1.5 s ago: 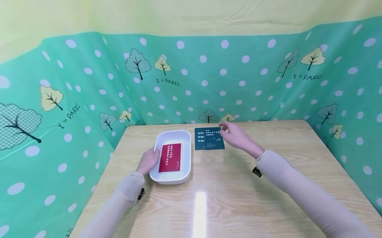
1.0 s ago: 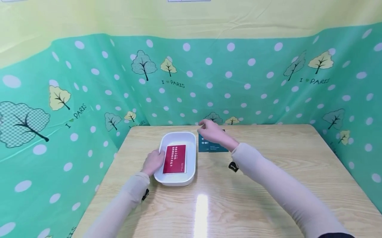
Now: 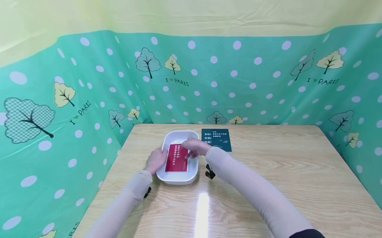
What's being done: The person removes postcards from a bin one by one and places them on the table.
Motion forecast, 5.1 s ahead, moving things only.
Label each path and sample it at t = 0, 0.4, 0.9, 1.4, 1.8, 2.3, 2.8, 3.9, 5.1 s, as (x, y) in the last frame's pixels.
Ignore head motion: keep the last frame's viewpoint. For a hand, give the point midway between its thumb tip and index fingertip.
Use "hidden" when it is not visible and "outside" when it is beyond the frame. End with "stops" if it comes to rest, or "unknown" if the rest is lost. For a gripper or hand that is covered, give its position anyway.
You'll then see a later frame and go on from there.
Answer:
red postcard with small white text: (177, 158) (177, 158) (174, 158) (175, 158) (175, 158) (173, 159) (173, 159) (186, 149) (206, 139)
right hand: (181, 148) (179, 150) (178, 149) (178, 151) (180, 149) (179, 149) (176, 153) (192, 141) (213, 133)

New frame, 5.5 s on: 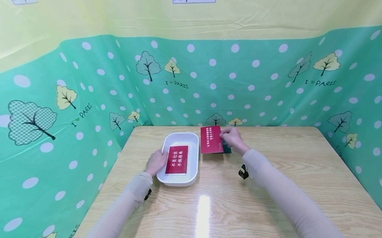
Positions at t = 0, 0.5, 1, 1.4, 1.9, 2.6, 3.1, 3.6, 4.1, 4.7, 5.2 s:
red postcard with small white text: (211, 139) (219, 140) (227, 141) (229, 141) stops
right hand: (219, 135) (226, 136) (234, 137) stops

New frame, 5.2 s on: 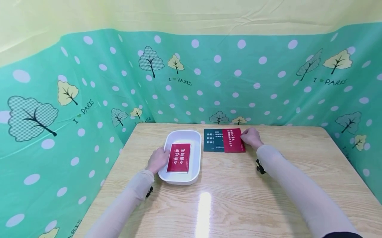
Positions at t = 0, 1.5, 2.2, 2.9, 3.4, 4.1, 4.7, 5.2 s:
left hand: (165, 152) (165, 152) (164, 151) (163, 158) stops
right hand: (241, 136) (241, 140) (250, 154) (263, 167) (253, 165) (215, 152) (186, 144) (183, 150)

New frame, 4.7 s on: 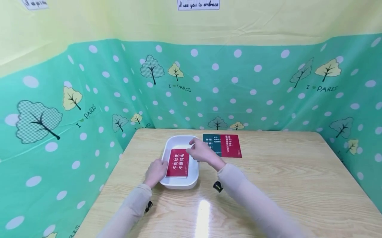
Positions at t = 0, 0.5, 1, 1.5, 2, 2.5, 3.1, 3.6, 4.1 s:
left hand: (162, 165) (163, 164) (163, 164) (163, 164) (163, 164) (162, 162) (165, 158) stops
right hand: (185, 148) (182, 154) (178, 161) (180, 161) (180, 156) (181, 157) (182, 158) (183, 157) (184, 155)

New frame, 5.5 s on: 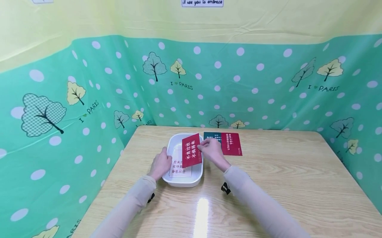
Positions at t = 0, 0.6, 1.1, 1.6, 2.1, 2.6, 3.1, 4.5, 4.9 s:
red postcard with large white text: (192, 151) (202, 145) (210, 143) (221, 143) (230, 143) (238, 143) (241, 143) stops
right hand: (196, 147) (207, 141) (216, 139) (227, 139) (236, 140) (245, 140) (249, 140) (250, 143) (249, 143)

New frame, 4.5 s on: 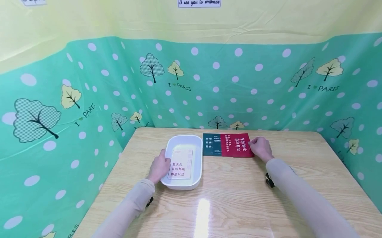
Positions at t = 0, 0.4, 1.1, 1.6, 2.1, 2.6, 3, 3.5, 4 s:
right hand: (249, 145) (249, 144) (249, 145) (252, 143) (246, 133) (219, 123) (196, 133) (185, 150) (183, 156)

